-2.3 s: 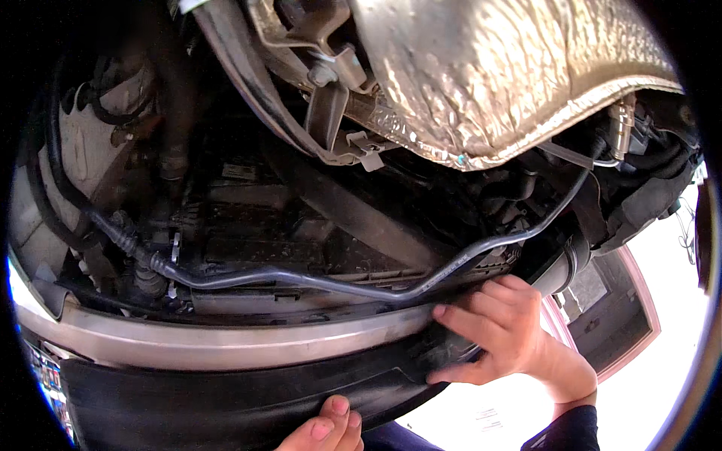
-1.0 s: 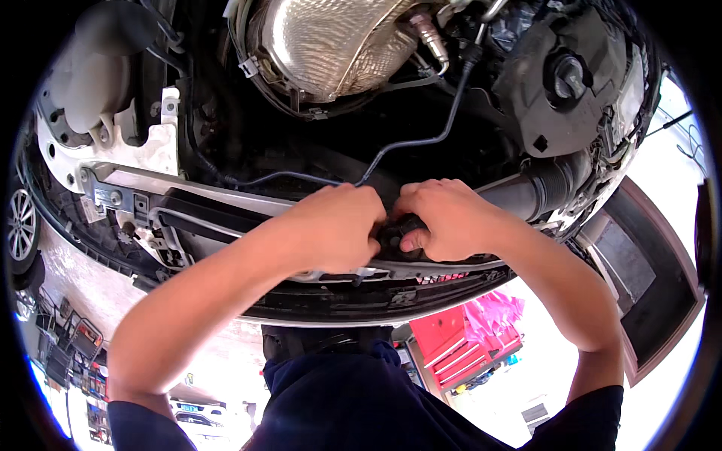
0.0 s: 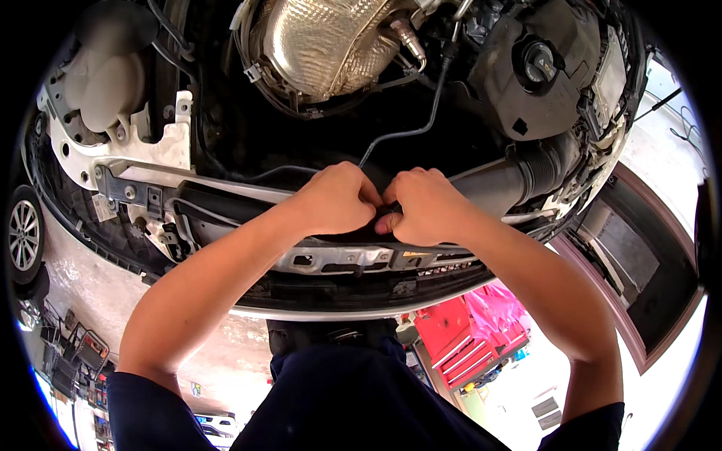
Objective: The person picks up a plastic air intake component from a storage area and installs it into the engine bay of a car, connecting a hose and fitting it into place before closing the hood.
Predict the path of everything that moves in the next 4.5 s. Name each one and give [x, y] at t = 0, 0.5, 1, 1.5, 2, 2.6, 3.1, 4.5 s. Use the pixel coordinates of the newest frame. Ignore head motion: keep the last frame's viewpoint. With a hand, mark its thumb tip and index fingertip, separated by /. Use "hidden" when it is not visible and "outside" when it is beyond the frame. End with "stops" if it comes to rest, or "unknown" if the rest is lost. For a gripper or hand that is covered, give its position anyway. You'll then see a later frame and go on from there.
black plastic air intake duct: [487, 188] [488, 189] [493, 186] [491, 190] [488, 191] [484, 188] [484, 186] [474, 169]
left hand: [363, 211]/[373, 206] [360, 199]/[363, 186] [368, 199]/[370, 190] [387, 229]/[371, 217] [383, 216]/[372, 208] [378, 218]/[376, 210] [355, 212]/[350, 207] [388, 210]/[362, 206]
right hand: [382, 229]/[396, 214] [380, 225]/[397, 217] [382, 223]/[395, 211] [388, 175]/[407, 196] [390, 166]/[402, 192] [381, 162]/[396, 186] [388, 158]/[397, 174] [383, 162]/[387, 160]

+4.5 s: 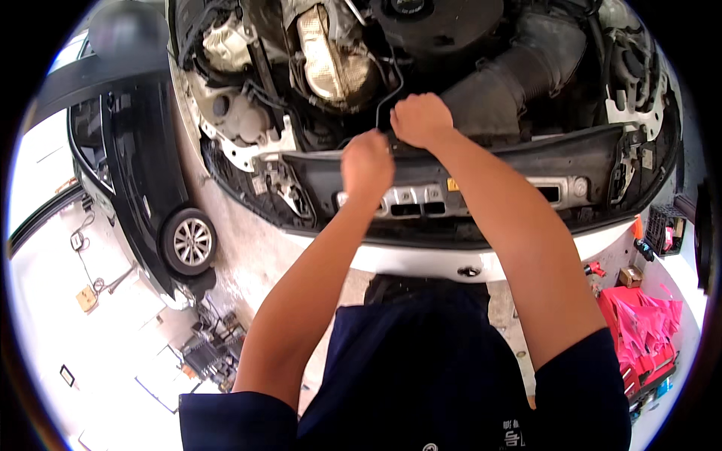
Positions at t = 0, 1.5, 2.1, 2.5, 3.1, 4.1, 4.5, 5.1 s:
black plastic air intake duct: [485, 101] [475, 103] [473, 100] [474, 96] [466, 95] [471, 97] stops
left hand: [382, 139]/[377, 146] [397, 153]/[392, 151] [391, 155]/[390, 145] [404, 157]/[409, 148] [401, 154]/[406, 148] [391, 157]/[404, 143] [393, 159]/[403, 145] [387, 143]/[400, 139]
right hand: [397, 121]/[408, 122] [402, 138]/[417, 140] [392, 144]/[411, 136] [409, 161]/[415, 145] [408, 158]/[415, 146] [406, 158]/[423, 153] [412, 152]/[423, 152] [421, 162]/[428, 157]

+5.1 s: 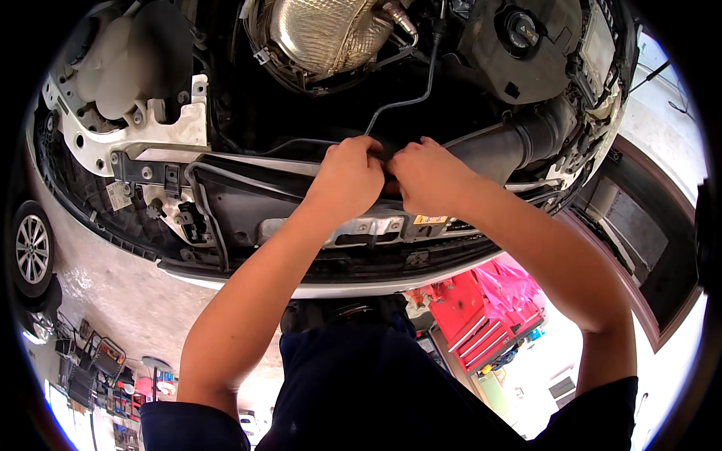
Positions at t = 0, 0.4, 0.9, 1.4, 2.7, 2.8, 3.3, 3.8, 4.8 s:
left hand: [367, 159]/[375, 151] [372, 164]/[379, 158] [372, 174]/[383, 163] [372, 174]/[379, 162] [381, 148]/[371, 146] [380, 147]/[369, 145] [353, 137]/[368, 131] [380, 223]/[384, 222] [419, 216]/[406, 183]
right hand: [402, 193]/[409, 187] [398, 186]/[407, 179] [405, 184]/[406, 177] [397, 184]/[399, 169] [370, 169]/[378, 170] [369, 168]/[378, 170] [377, 120]/[386, 144] [407, 181]/[409, 163] [428, 212]/[449, 201]

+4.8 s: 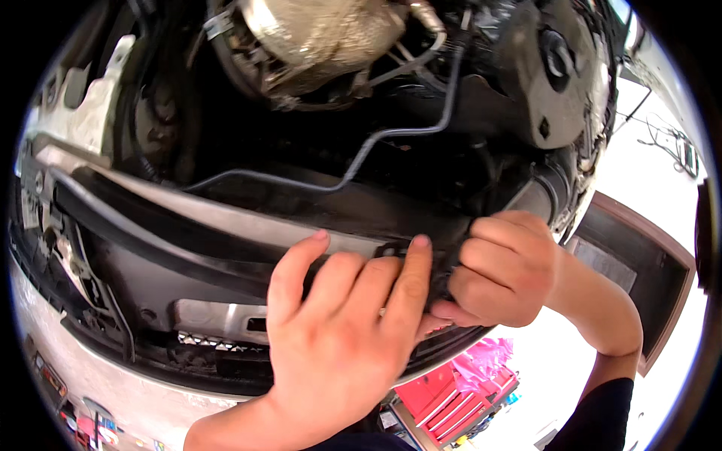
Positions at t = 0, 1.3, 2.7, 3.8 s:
black plastic air intake duct: [525, 203] [553, 210] stops
left hand: [422, 305]/[405, 253] [380, 291]/[369, 266] [399, 325]/[381, 274] [550, 236]/[523, 180]
right hand: [437, 299]/[474, 281] [426, 272]/[451, 259] [526, 238]/[493, 238] [560, 181]/[517, 205]

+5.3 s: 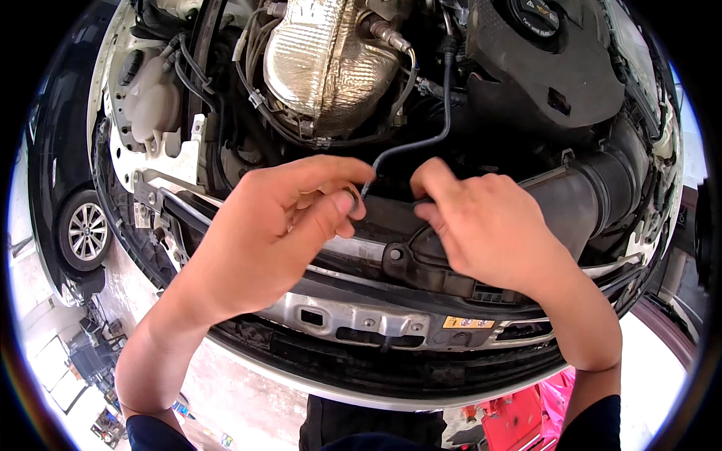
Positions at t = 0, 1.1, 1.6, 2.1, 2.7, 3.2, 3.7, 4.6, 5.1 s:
black plastic air intake duct: [558, 209] [557, 213] [556, 212] [554, 211] [558, 205] [552, 202] [558, 201] [560, 204] [544, 204]
small black plastic fastener clip: [354, 201] [389, 255] hidden hidden hidden hidden hidden hidden hidden
left hand: [348, 197]/[367, 183] [371, 260]/[378, 250] [378, 256]/[376, 245] [375, 269]/[374, 254] [380, 256]/[374, 257] [384, 241]/[386, 250] [395, 233]/[404, 240] [386, 241]/[410, 239] [362, 279]/[371, 253]
right hand: [430, 211]/[441, 194] [425, 223]/[424, 193] [421, 232]/[418, 193] [412, 233]/[413, 196] [419, 230]/[430, 213] [416, 274]/[427, 250] [425, 264]/[434, 240] [421, 258]/[426, 234] [418, 226]/[422, 218]

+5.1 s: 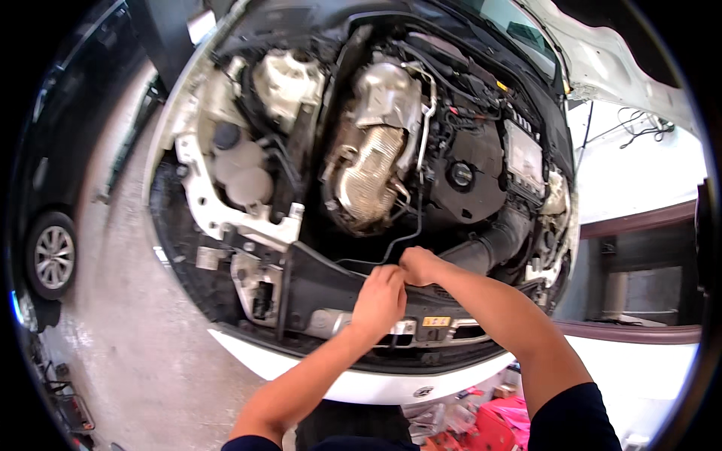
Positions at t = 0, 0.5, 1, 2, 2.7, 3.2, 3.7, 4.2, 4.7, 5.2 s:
black plastic air intake duct: [468, 259] [458, 270] [458, 270] [458, 270] [458, 270] hidden hidden hidden hidden hidden
round black coolant reservoir cap: [226, 135] [226, 135] [242, 148] [242, 135] [242, 136] [244, 136] [239, 137] [204, 101] [194, 111] [238, 139]
left hand: [401, 288]/[404, 277] [181, 295]/[171, 272] [243, 158]/[263, 142] [228, 145]/[254, 127] [223, 141]/[254, 131] [250, 120]/[232, 111] [230, 147]/[256, 127] [201, 114]/[206, 83] [195, 124]/[185, 86] [232, 151]/[253, 126]
right hand: [406, 277]/[406, 274] [355, 290]/[362, 274] [371, 307]/[390, 325] [361, 283]/[381, 295] [364, 287]/[382, 297] [368, 293]/[385, 298] [367, 293]/[384, 299] [371, 310]/[390, 313] [380, 321]/[403, 330] [368, 311]/[388, 314]

